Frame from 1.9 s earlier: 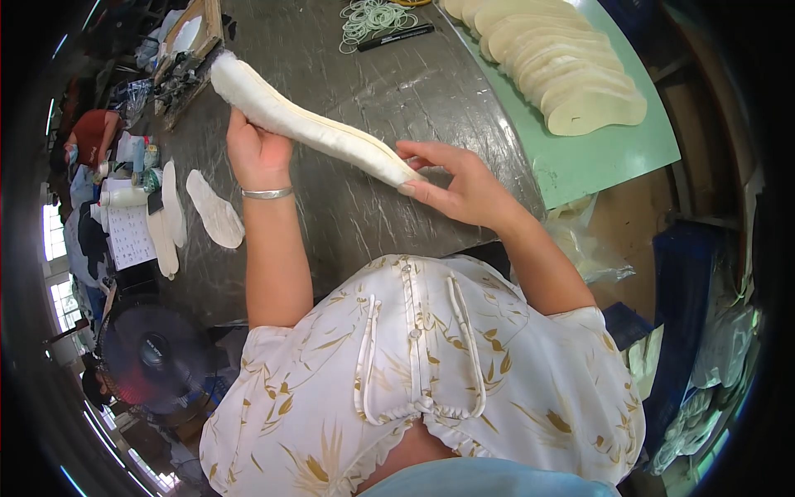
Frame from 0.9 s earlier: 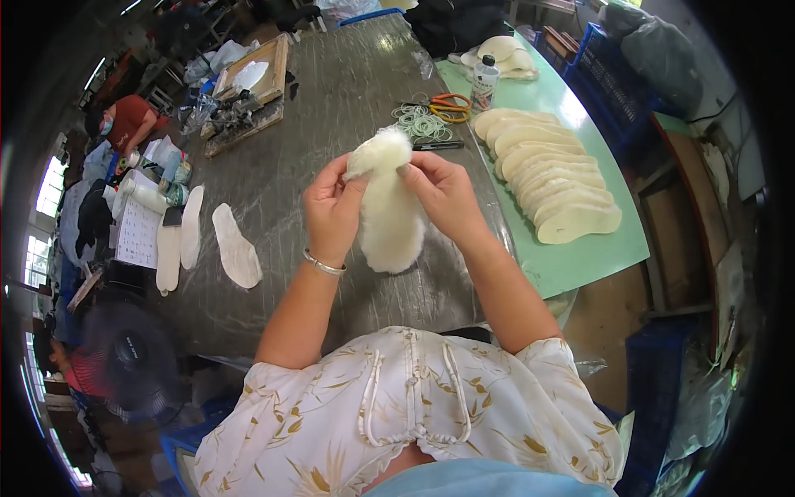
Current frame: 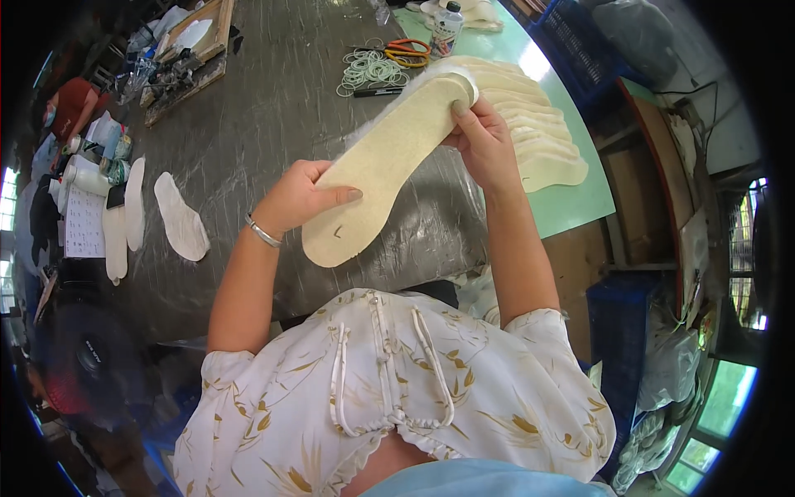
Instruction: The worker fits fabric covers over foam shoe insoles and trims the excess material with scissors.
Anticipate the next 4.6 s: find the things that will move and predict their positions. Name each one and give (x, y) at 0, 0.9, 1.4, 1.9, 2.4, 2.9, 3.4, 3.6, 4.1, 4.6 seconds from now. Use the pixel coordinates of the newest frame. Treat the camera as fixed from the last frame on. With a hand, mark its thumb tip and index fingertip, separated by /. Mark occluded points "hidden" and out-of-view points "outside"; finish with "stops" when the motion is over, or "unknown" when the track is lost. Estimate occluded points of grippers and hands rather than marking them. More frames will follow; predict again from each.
cream fleece-lined insole: (388, 162) (357, 204) (356, 200) (356, 207) (317, 129) (511, 125) (547, 157) (541, 158) (542, 164) (544, 176)
yellow and orange handled scissors: (396, 51) (396, 51) (396, 51) (396, 51) (459, 36) (548, 190) (571, 217) (568, 217) (570, 217) (578, 217)
left hand: (358, 195)/(356, 185) (353, 253)/(347, 217) (352, 240)/(349, 207) (398, 195)/(386, 177) (325, 98)/(330, 99) (507, 90)/(512, 77) (556, 129)/(558, 113) (548, 131)/(551, 115) (546, 140)/(553, 129) (553, 143)/(557, 125)
right hand: (460, 104)/(440, 95) (317, 212)/(321, 175) (398, 164)/(408, 135) (415, 54)/(416, 53) (452, 58)/(455, 49) (511, 207)/(537, 181) (535, 228)/(560, 205) (534, 228)/(559, 205) (533, 224)/(560, 204) (541, 226)/(569, 205)

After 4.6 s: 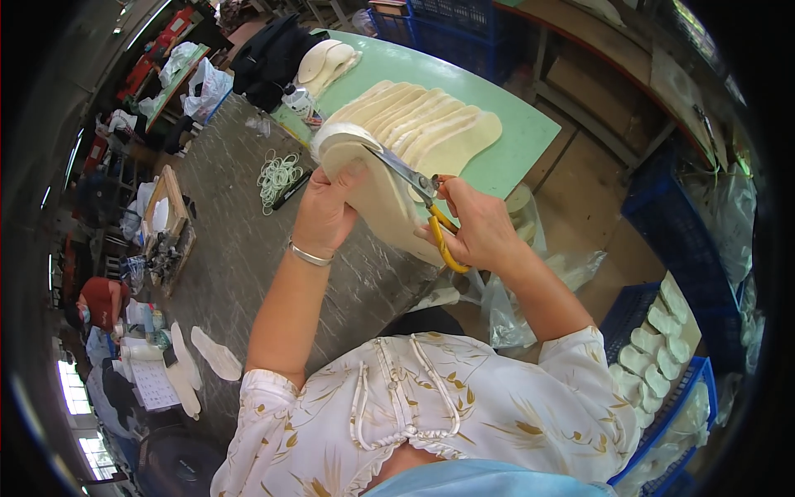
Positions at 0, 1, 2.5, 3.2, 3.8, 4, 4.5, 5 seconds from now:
cream fleece-lined insole: (375, 194) (436, 185) (446, 179) (440, 188) (446, 193) (442, 188) (434, 189) (433, 196)
yellow and orange handled scissors: (431, 201) (514, 212) (527, 208) (533, 216) (538, 226) (532, 233) (531, 216) (531, 222)
left hand: (352, 167)/(358, 142) (443, 161)/(451, 155) (470, 165)/(472, 159) (476, 181)/(474, 176) (482, 178)/(483, 173) (475, 171)/(476, 165) (473, 182)/(473, 175) (471, 197)/(473, 188)
right hand: (420, 229)/(443, 187) (492, 238)/(517, 208) (508, 233)/(527, 207) (522, 238)/(542, 221) (526, 250)/(540, 227) (522, 258)/(537, 236) (524, 240)/(541, 225) (518, 246)/(540, 229)

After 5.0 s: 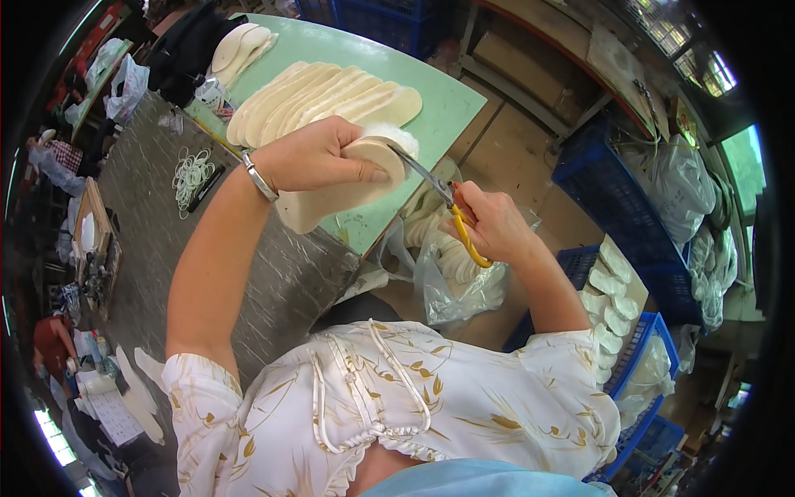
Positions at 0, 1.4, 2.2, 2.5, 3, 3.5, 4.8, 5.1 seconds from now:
cream fleece-lined insole: (340, 184) (297, 205) (282, 217) (281, 217) (285, 217) (286, 219) stops
yellow and orange handled scissors: (452, 201) (384, 176) (382, 256) (383, 252) (384, 250) (387, 252) (402, 247) (400, 242)
left hand: (382, 181)/(385, 171) (332, 233)/(332, 229) (312, 212)/(321, 206) (314, 212)/(323, 207) (320, 215)/(327, 208) (323, 217)/(333, 210) (333, 228)/(340, 218) (336, 233)/(340, 220)
right hand: (441, 227)/(464, 207) (352, 198)/(365, 193) (367, 277)/(391, 254) (367, 273)/(394, 254) (367, 269)/(395, 254) (371, 268)/(398, 259) (392, 263)/(419, 254) (391, 260)/(414, 239)

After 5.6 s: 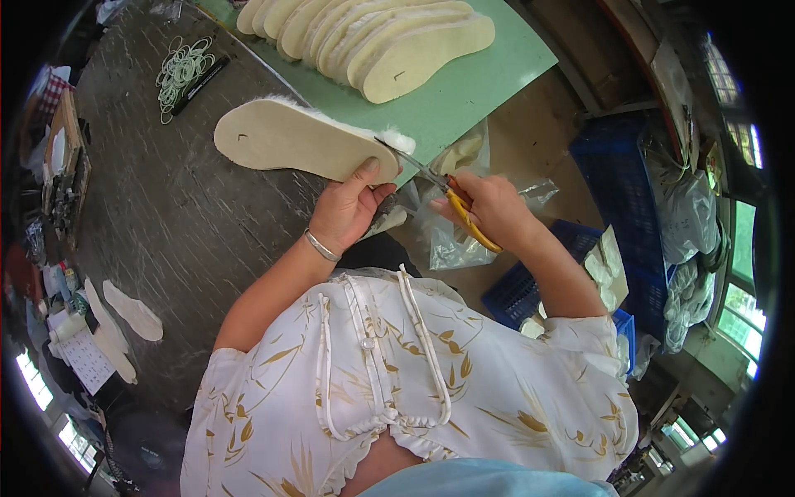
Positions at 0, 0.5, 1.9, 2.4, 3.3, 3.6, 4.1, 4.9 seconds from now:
cream fleece-lined insole: (307, 140) (313, 139) (312, 141) (311, 135) (235, 198) (205, 225) (158, 213) (141, 214)
yellow and orange handled scissors: (447, 190) (547, 159) (527, 55) (569, 82) (297, 56) (213, 31) (203, 31) (203, 31)
small white fleece scrap: (397, 139) (561, 125) (550, 46) stops
left hand: (371, 162)/(377, 147) (364, 159)/(373, 144) (353, 163)/(369, 155) (358, 157)/(366, 145) (228, 231)/(265, 205) (190, 265)/(223, 235) (135, 237)/(164, 252) (141, 254)/(124, 237)
right hand: (433, 209)/(463, 200) (554, 142)/(527, 160) (550, 65)/(513, 37) (585, 76)/(558, 75) (331, 75)/(336, 52) (230, 30)/(235, 14) (183, 178)/(166, 180) (181, 165)/(151, 170)

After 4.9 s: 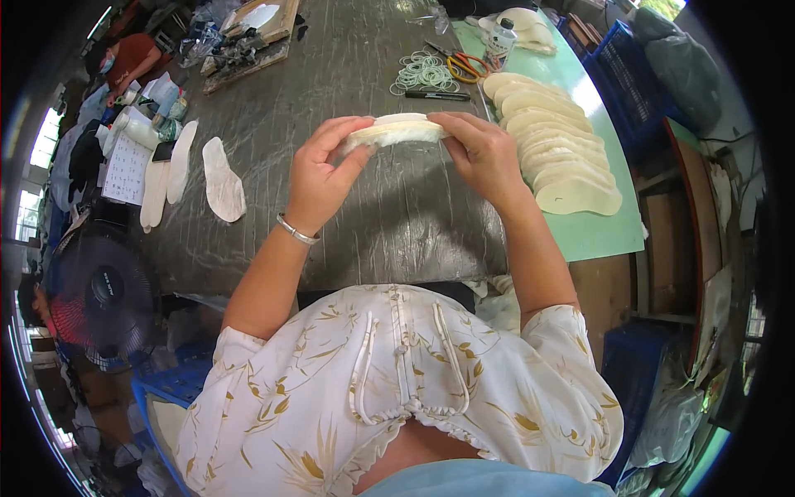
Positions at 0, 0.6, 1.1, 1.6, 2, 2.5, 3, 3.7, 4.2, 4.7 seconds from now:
cream fleece-lined insole: (397, 129) (461, 161) (504, 186) (509, 209) (738, 350) (606, 332) (586, 310) (647, 238) (642, 254) (579, 203)
left hand: (367, 148)/(369, 125) (401, 138)/(402, 124) (404, 139)/(411, 130) (404, 155)/(415, 144) (466, 158)/(468, 137) (456, 200)/(461, 194) (458, 220)/(463, 216) (444, 228)/(448, 226) (457, 231)/(461, 228) (451, 238)/(456, 233)
right hand: (448, 136)/(435, 118) (490, 167)/(484, 146) (555, 244)/(557, 223) (565, 259)/(567, 235) (717, 362)/(722, 362) (621, 346)/(620, 347) (570, 323)/(571, 318) (635, 273)/(635, 269) (638, 272)/(641, 268) (589, 216)/(592, 215)

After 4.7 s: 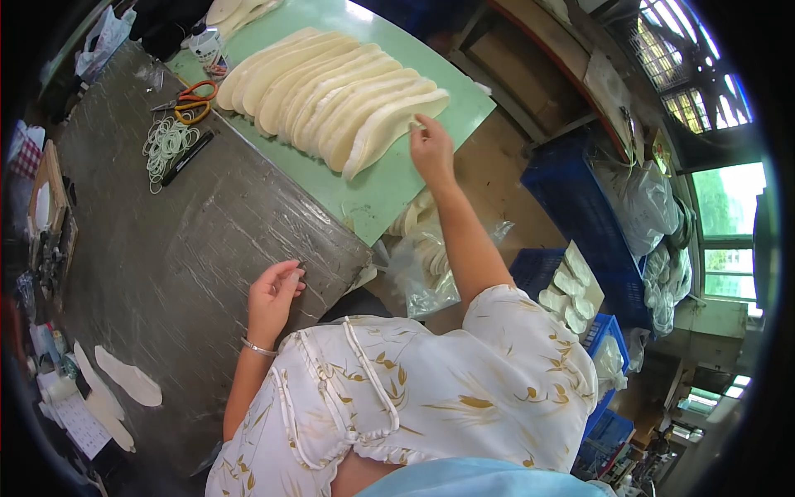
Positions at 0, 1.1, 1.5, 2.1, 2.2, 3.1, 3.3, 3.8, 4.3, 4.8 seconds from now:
cream fleece-lined insole: (391, 127) (396, 127) (396, 127) (385, 115) (385, 116) (337, 186) (337, 186) hidden hidden hidden
white wrinkled fleece insole: (129, 376) (129, 376) (129, 376) (129, 376) (129, 376) (129, 376) (128, 377) (163, 351) (200, 312) (200, 312)
small white fleece scrap: (483, 88) (522, 136) hidden hidden hidden hidden hidden hidden hidden hidden
left hand: (295, 275)/(297, 264) (283, 273)/(285, 264) (286, 272)/(287, 260) (257, 305)/(257, 292) (256, 309)/(257, 296) (175, 428)/(168, 426) (208, 460)/(199, 459) outside outside outside
right hand: (414, 127)/(418, 122) (525, 135)/(527, 134) (518, 144)/(532, 136) (356, 152)/(400, 100) (356, 150)/(400, 98) (210, 323)/(192, 315) (175, 385)/(168, 383) (183, 304)/(178, 311) (182, 226)/(169, 228) (161, 304)/(150, 305)

